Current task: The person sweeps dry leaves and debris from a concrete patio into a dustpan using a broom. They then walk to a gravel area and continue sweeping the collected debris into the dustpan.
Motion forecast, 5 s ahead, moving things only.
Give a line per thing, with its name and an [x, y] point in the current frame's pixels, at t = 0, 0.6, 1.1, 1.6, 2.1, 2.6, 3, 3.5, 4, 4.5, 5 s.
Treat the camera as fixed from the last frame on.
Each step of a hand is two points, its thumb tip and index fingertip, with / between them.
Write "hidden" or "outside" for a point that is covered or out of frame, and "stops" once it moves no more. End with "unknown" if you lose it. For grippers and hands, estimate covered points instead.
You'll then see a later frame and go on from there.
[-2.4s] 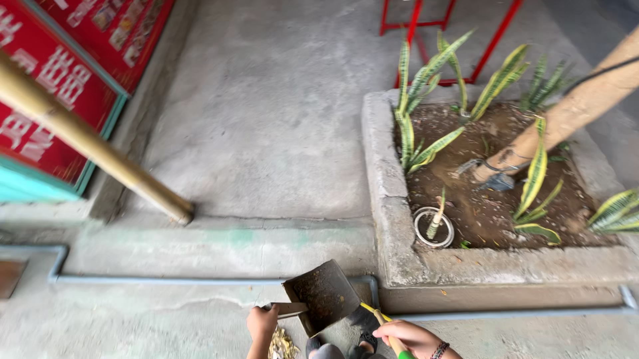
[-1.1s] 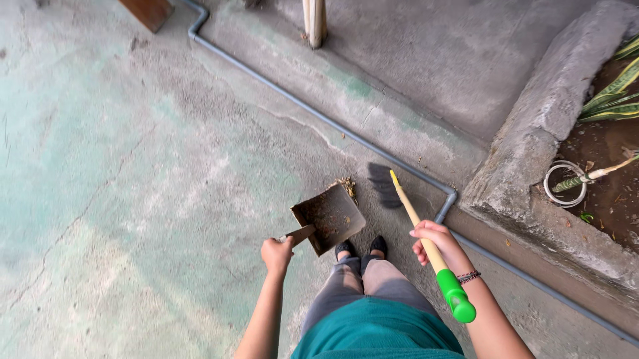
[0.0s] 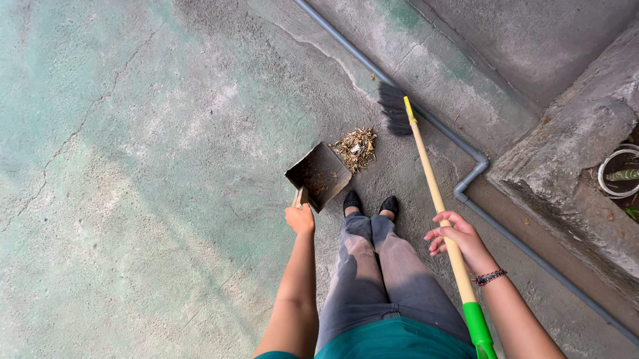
dark metal dustpan with wooden handle: [318, 177] [325, 173] [311, 177] [312, 170] [323, 176] [329, 171] [329, 170] [328, 173] stops
black-bristled broom with green-tipped wooden handle: [435, 197] [431, 210] [443, 199] [424, 220] [435, 215] [429, 222] [408, 243] [424, 239] [406, 241] [426, 236] [409, 232]
pile of dry leaves and debris: [354, 150] [354, 150] [354, 150] [354, 150] [354, 150] [354, 150] [348, 152] [335, 167] [331, 169] stops
left hand: [304, 199]/[295, 209] [302, 202]/[290, 212] [290, 201]/[286, 209] [318, 191]/[310, 198] [300, 190]/[290, 196] [323, 193]/[311, 199] [331, 186]/[317, 194] [323, 189]/[309, 196] [314, 193]/[310, 207] [315, 194]/[302, 203] [313, 199]/[299, 206]
right hand: [439, 229]/[435, 221] [431, 244]/[435, 248] [445, 247]/[448, 249] [422, 245]/[424, 247] [432, 248]/[432, 248] [427, 249]/[427, 250] [415, 276]/[417, 271] [440, 285]/[440, 272] [411, 263]/[411, 254] [438, 271]/[438, 259] [419, 259]/[419, 249]

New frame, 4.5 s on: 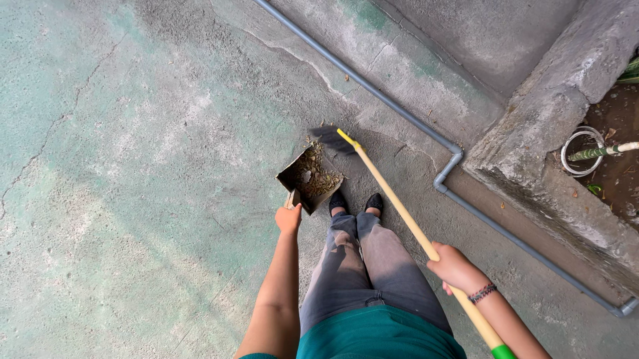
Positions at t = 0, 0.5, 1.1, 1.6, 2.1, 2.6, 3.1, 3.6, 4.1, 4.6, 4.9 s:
dark metal dustpan with wooden handle: [310, 178] [309, 178] [301, 183] [297, 179] [297, 180] [296, 181] [295, 181] [294, 183] stops
black-bristled broom with green-tipped wooden handle: [414, 229] [397, 228] [415, 217] [396, 229] [407, 218] [392, 236] [397, 217] [400, 244] [393, 210] [387, 238] [397, 232]
pile of dry leaves and debris: [316, 176] [315, 175] [310, 181] [304, 178] [304, 179] [304, 181] [305, 180] [303, 182] stops
left hand: [301, 199]/[288, 209] [299, 203]/[286, 213] [275, 208]/[273, 218] [285, 196]/[277, 206] [287, 196]/[279, 206] [286, 197]/[285, 210] [287, 199]/[285, 212] [284, 205]/[280, 215] [271, 218]/[272, 224] [275, 214]/[276, 224] [279, 216]/[279, 225]
right hand: [429, 263]/[428, 251] [409, 253]/[409, 243] [427, 247]/[430, 227] [402, 252]/[403, 244] [416, 246]/[417, 225] [399, 254]/[398, 238] [405, 243]/[409, 218] [408, 265]/[404, 256] [395, 228]/[396, 207] [392, 250]/[393, 238] [405, 256]/[405, 230]

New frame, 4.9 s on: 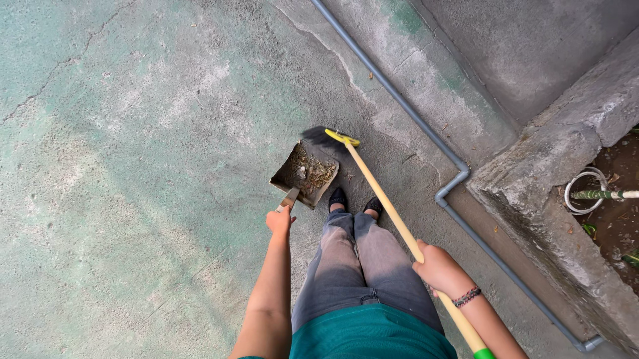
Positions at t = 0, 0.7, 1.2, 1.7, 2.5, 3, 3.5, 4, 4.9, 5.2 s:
dark metal dustpan with wooden handle: [305, 175] [303, 181] [294, 188] [296, 188] [306, 204] [306, 210] [309, 206] [306, 206] stops
black-bristled broom with green-tipped wooden handle: [410, 240] [407, 249] [373, 208] [392, 255] [421, 268] [433, 279] [388, 296] [396, 303] [393, 304] [376, 292]
pile of dry leaves and debris: [310, 173] [309, 177] [300, 186] [301, 186] [311, 203] stops
left hand: [288, 203]/[285, 212] [286, 216]/[284, 223] [280, 218]/[281, 228] [280, 221]/[281, 229] [276, 230]/[274, 238] [277, 230]/[274, 239] [298, 223]/[284, 227] [292, 225]/[276, 230] stops
right hand: [415, 265]/[418, 239] [411, 265]/[412, 244] [378, 227]/[381, 208] [404, 282]/[405, 254] [425, 295]/[426, 271] [428, 301]/[429, 290] [384, 315]/[386, 317] [398, 336]/[397, 316] [394, 334]/[397, 311] [372, 313]/[381, 297]

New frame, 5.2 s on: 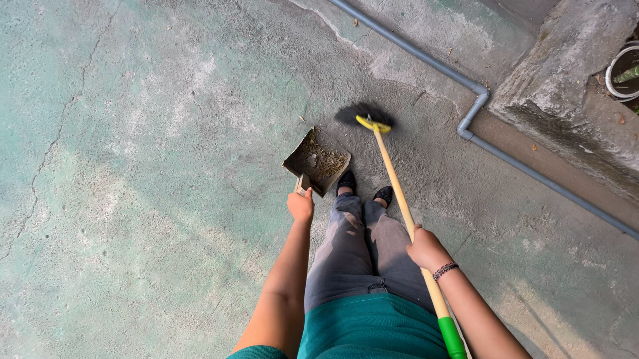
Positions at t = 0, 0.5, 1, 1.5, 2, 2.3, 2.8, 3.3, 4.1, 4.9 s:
dark metal dustpan with wooden handle: [316, 162] [315, 162] [316, 163] [320, 165] [316, 169] [308, 168] [279, 173] [275, 176] [278, 186] [277, 197]
black-bristled broom with green-tipped wooden handle: [410, 224] [426, 242] [412, 216] [400, 217] [401, 199] [393, 199] [371, 168] [378, 215] [383, 217] [393, 198]
pile of dry leaves and debris: [323, 162] [321, 162] [324, 161] [329, 167] [325, 167] [315, 165] [285, 170] [278, 173] [282, 185] [283, 195]
left hand: [311, 184]/[297, 194] [313, 183]/[305, 198] [310, 186]/[306, 200] [318, 182]/[305, 197] [293, 191]/[290, 206] [284, 197]/[283, 211] [269, 204]/[273, 217] [267, 202]/[271, 211] [272, 215]/[261, 222] [260, 238]/[249, 245]
right hand: [411, 245]/[416, 228] [429, 262]/[426, 254] [415, 236]/[421, 221] [411, 252]/[413, 249] [424, 247]/[426, 246] [402, 228]/[396, 220] [373, 186]/[370, 176] [385, 232]/[383, 223] [383, 231]/[385, 233] [397, 220]/[399, 220]

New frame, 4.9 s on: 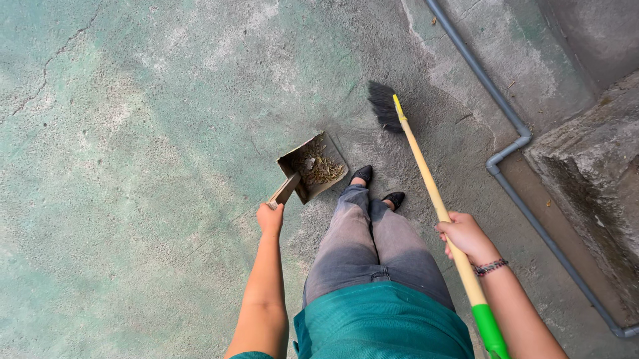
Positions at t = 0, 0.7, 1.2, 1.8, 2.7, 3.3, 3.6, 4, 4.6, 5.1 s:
dark metal dustpan with wooden handle: [313, 167] [309, 171] [307, 175] [325, 203] [313, 260] [309, 270] [311, 274] [314, 282] [324, 332] [338, 349]
black-bristled broom with green-tipped wooden handle: [439, 207] [433, 222] [418, 232] [464, 234] [422, 264] [423, 302] [411, 296] [429, 315] [361, 313] [359, 324]
pile of dry leaves and debris: [318, 167] [315, 171] [313, 174] [332, 200] [316, 256] [312, 268] [314, 271] [316, 278] [327, 329] [338, 345]
left hand: [283, 201]/[269, 204] [288, 201]/[277, 209] [293, 208]/[280, 214] [300, 250]/[297, 259] [313, 288]/[309, 297] [309, 302]/[303, 308] [312, 304]/[307, 311] [317, 310]/[314, 318] [325, 346]/[329, 351] outside
right hand: [437, 229]/[437, 230] [437, 242]/[433, 234] [418, 243]/[416, 238] [473, 253]/[465, 240] [427, 277]/[429, 277] [431, 320]/[428, 311] [413, 309]/[415, 305] [431, 324]/[431, 323] [394, 326]/[397, 322] [396, 325]/[396, 318]

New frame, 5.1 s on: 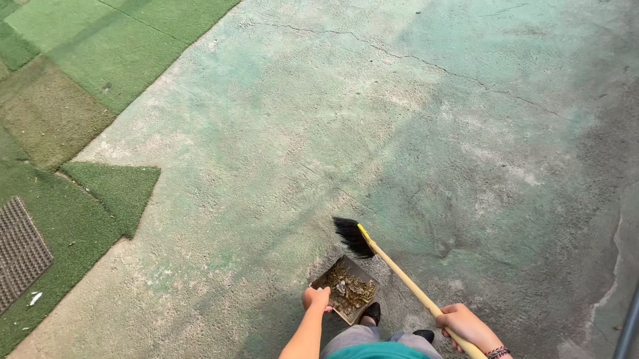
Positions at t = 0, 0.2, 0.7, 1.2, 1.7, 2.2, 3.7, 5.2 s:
dark metal dustpan with wooden handle: [345, 289] [354, 289] [385, 279] [404, 254] [391, 222] [379, 202] [491, 122] [607, 114]
black-bristled broom with green-tipped wooden handle: [414, 289] [430, 296] [475, 298] [500, 278] [474, 223] [449, 206] [600, 156] outside
pile of dry leaves and debris: [349, 288] [357, 287] [387, 277] [405, 253] [395, 220] [382, 200] [495, 121] [612, 117]
left hand: [329, 287]/[323, 293] [334, 285]/[328, 294] [357, 281]/[355, 293] [375, 252]/[370, 263] [374, 218]/[368, 224] [371, 199]/[363, 208] [469, 121]/[463, 132] [577, 95]/[563, 101]
right hand: [439, 323]/[436, 325] [455, 331]/[452, 332] [506, 344]/[503, 346] [521, 323]/[517, 323] [492, 264]/[491, 266] [472, 245]/[469, 246] [609, 185]/[603, 190] outside

